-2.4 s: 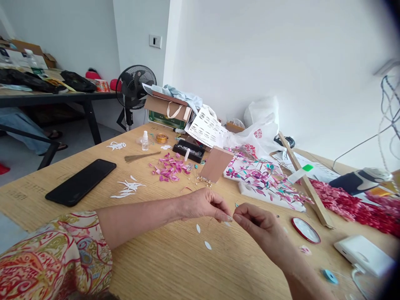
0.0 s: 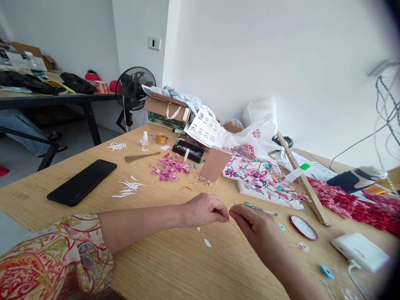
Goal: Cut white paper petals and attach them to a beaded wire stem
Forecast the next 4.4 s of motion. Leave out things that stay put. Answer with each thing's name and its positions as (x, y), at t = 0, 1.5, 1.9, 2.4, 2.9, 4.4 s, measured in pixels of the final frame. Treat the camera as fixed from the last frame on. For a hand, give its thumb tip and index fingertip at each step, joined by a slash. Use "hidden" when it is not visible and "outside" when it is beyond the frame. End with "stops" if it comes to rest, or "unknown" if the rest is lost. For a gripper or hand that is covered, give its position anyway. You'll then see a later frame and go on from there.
white paper petal on thin wire stem: (227, 220) (223, 212) (229, 219) (224, 208) (221, 203) (217, 205)
left hand: (227, 222)/(229, 224) (224, 211)/(226, 214) (228, 221)/(230, 224) (227, 206)/(230, 206) (225, 201)/(227, 202) (218, 203)/(220, 202)
right hand: (232, 213)/(229, 220) (234, 224)/(232, 230) (233, 210)/(231, 220) (223, 209)/(225, 221) (230, 207)/(227, 204) (221, 216)/(222, 226)

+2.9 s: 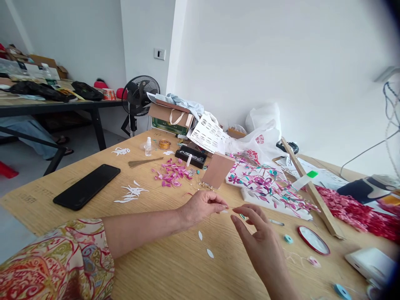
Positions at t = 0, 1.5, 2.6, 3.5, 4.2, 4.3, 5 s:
white paper petal on thin wire stem: (224, 211) (219, 213) (222, 216) (224, 218) (227, 233) (227, 229) (225, 226)
left hand: (228, 209)/(230, 210) (221, 211)/(223, 210) (226, 210)/(225, 210) (231, 212)/(227, 211) (236, 230)/(233, 228) (237, 226)/(232, 223) (231, 225)/(230, 226)
right hand: (233, 215)/(231, 212) (224, 225)/(225, 235) (227, 230)/(222, 235) (229, 222)/(225, 230) (242, 214)/(238, 221) (237, 215)/(234, 223) (245, 224)/(238, 227)

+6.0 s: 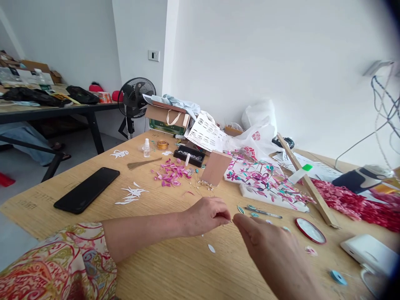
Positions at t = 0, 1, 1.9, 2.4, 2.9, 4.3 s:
white paper petal on thin wire stem: (229, 221) (224, 219) (220, 213) (225, 224) (221, 211) (222, 212)
left hand: (229, 222)/(230, 226) (226, 217)/(227, 221) (226, 209)/(224, 210) (234, 220)/(230, 218) (223, 208)/(223, 209) (225, 207)/(229, 206)
right hand: (239, 223)/(241, 234) (232, 222)/(234, 233) (225, 222)/(223, 233) (233, 211)/(231, 220) (226, 221)/(221, 227) (225, 217)/(216, 213)

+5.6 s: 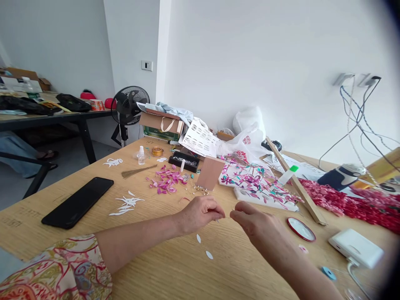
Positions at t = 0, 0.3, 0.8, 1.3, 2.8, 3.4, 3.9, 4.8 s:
white paper petal on thin wire stem: (219, 219) (217, 219) (219, 222) (218, 219) (214, 212) (214, 206) (217, 206) (219, 211)
left hand: (223, 216)/(226, 219) (223, 214)/(223, 217) (225, 217)/(226, 219) (223, 214)/(224, 216) (221, 206)/(219, 207) (221, 200)/(219, 202) (220, 202)/(220, 204) (221, 208)/(220, 210)
right hand: (245, 218)/(234, 223) (255, 210)/(244, 204) (231, 216)/(227, 225) (228, 214)/(224, 220) (230, 216)/(226, 216) (217, 204)/(215, 209) (220, 205)/(218, 209) (223, 205)/(222, 212)

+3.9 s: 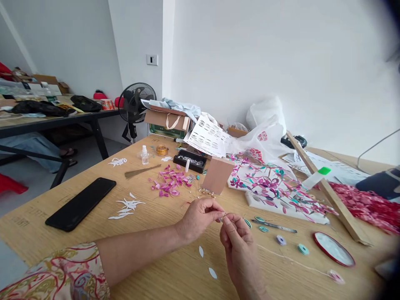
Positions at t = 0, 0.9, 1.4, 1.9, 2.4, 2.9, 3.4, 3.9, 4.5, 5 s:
white paper petal on thin wire stem: (222, 219) (226, 223) (227, 224) (227, 225) (222, 221) (225, 224) (222, 217) (219, 217) (213, 207) (215, 233)
left hand: (226, 214)/(226, 217) (228, 220)/(227, 222) (230, 221)/(228, 224) (231, 222)/(227, 225) (226, 218)/(225, 221) (224, 225)/(226, 230) (227, 213)/(223, 213) (221, 217)/(221, 221) (218, 202)/(214, 202) (223, 231)/(221, 231)
right hand: (225, 218)/(224, 222) (230, 217)/(229, 225) (231, 219)/(229, 226) (231, 221)/(228, 225) (225, 222)/(222, 226) (230, 224)/(227, 231) (228, 216)/(227, 222) (229, 217)/(224, 221) (221, 214)/(218, 220) (229, 215)/(226, 222)

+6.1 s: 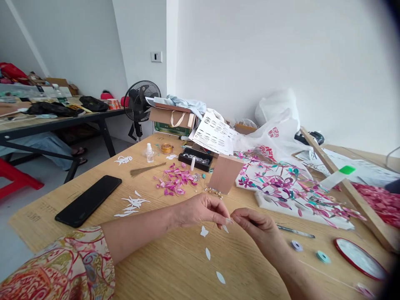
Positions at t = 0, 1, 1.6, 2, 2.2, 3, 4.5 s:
white paper petal on thin wire stem: (226, 227) (223, 221) (219, 229) (223, 218) (220, 212) (222, 217) (223, 221)
left hand: (230, 224)/(228, 223) (230, 218)/(225, 217) (225, 229)/(225, 231) (229, 214)/(225, 213) (226, 207)/(221, 207) (228, 213)/(224, 212) (230, 218)/(228, 218)
right hand: (233, 217)/(231, 224) (231, 218)/(228, 224) (235, 219)/(230, 223) (229, 217)/(227, 223) (226, 220)/(223, 226) (228, 219)/(226, 225) (228, 209)/(226, 216)

